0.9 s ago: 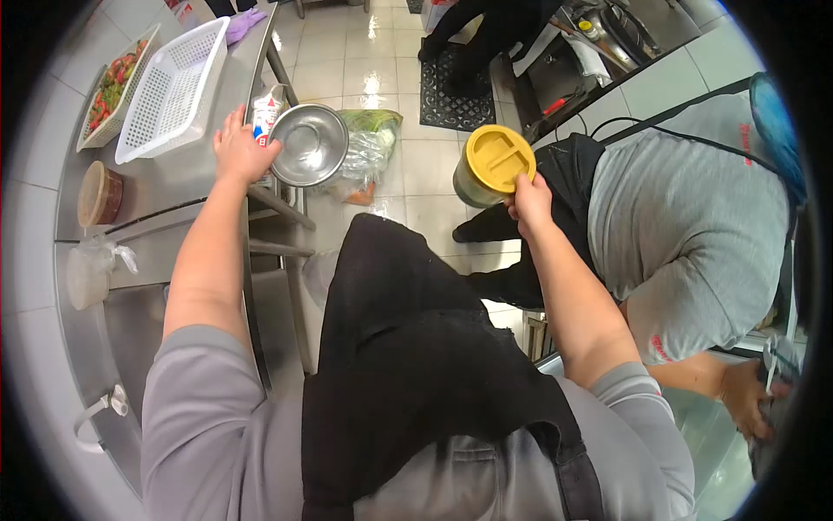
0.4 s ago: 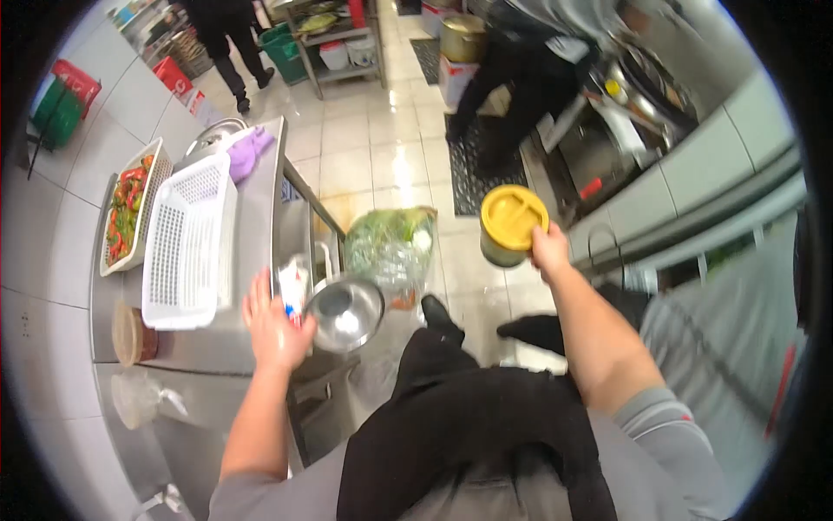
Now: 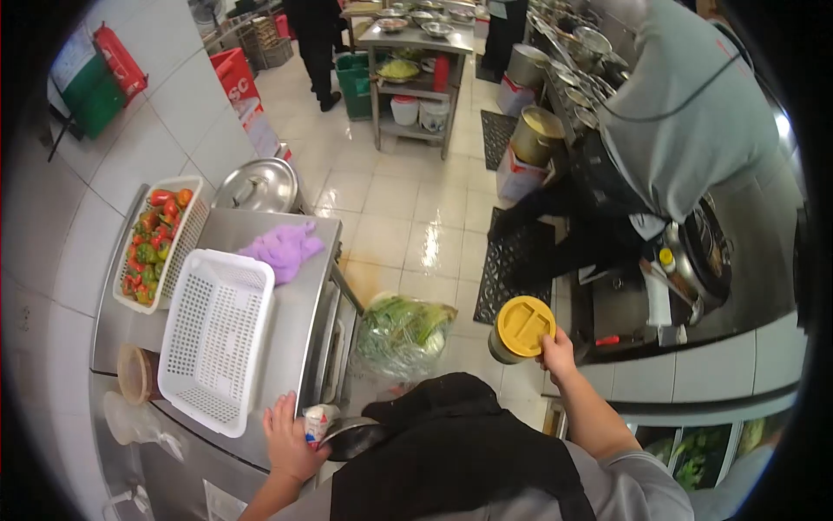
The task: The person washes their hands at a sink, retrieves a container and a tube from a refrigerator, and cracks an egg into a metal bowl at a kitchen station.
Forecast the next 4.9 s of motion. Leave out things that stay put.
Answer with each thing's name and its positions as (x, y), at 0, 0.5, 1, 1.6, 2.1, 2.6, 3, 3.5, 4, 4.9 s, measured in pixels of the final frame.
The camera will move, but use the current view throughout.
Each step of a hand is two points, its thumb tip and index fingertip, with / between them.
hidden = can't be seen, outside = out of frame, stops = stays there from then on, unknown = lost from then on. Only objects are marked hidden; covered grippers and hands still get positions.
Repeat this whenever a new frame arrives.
plastic container with yellow lid: (522, 330) (494, 241) (448, 136) (395, 84) (330, 47) (285, 40) (279, 42) (276, 37) (243, 25) (213, 32)
empty steel bowl: (351, 438) (358, 385) (368, 183) (309, 99) (283, 57) (236, 52) (209, 48) (210, 37) (223, 55) (221, 58)
white, red and blue tube: (318, 423) (334, 406) (318, 197) (302, 115) (273, 69) (243, 55) (215, 51) (217, 38) (220, 57) (219, 56)
left hand: (324, 446)/(307, 424) (341, 408)/(319, 398) (345, 196)/(316, 193) (305, 105)/(304, 110) (273, 63)/(275, 67) (235, 51)/(235, 57) (209, 47)/(208, 52) (212, 36)/(211, 39) (221, 55)/(221, 58) (223, 55)/(225, 57)
right hand: (544, 337)/(541, 329) (514, 238)/(509, 236) (463, 128)/(456, 125) (408, 75)/(404, 76) (340, 38)/(337, 39) (293, 33)/(291, 36) (284, 35)/(284, 37) (280, 30)/(281, 32) (247, 20)/(247, 22) (215, 30)/(215, 32)

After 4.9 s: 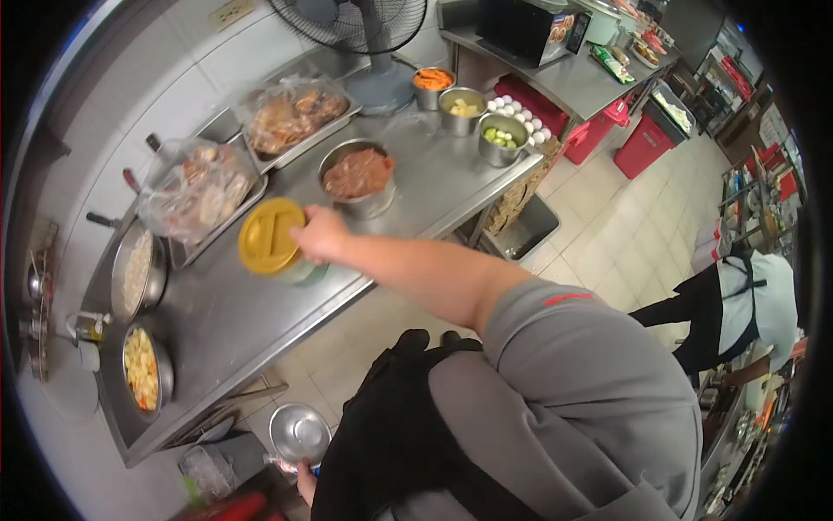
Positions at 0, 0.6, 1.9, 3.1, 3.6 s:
plastic container with yellow lid: (280, 241) (309, 221) stops
empty steel bowl: (299, 434) (308, 388) (449, 222) (433, 249) (406, 278)
white, red and blue tube: (289, 466) (289, 421) (438, 252) (423, 286) (407, 313)
white egg: hidden hidden (549, 137) (427, 236) (395, 269)
left hand: (305, 460)/(311, 461) (302, 393)/(308, 390) (444, 235)/(438, 245) (428, 266)/(420, 275) (409, 296)/(404, 307)
right hand: (291, 231)/(298, 224) (518, 143)/(517, 154) (551, 142)/(543, 132) (435, 237)/(415, 235) (404, 271)/(384, 273)

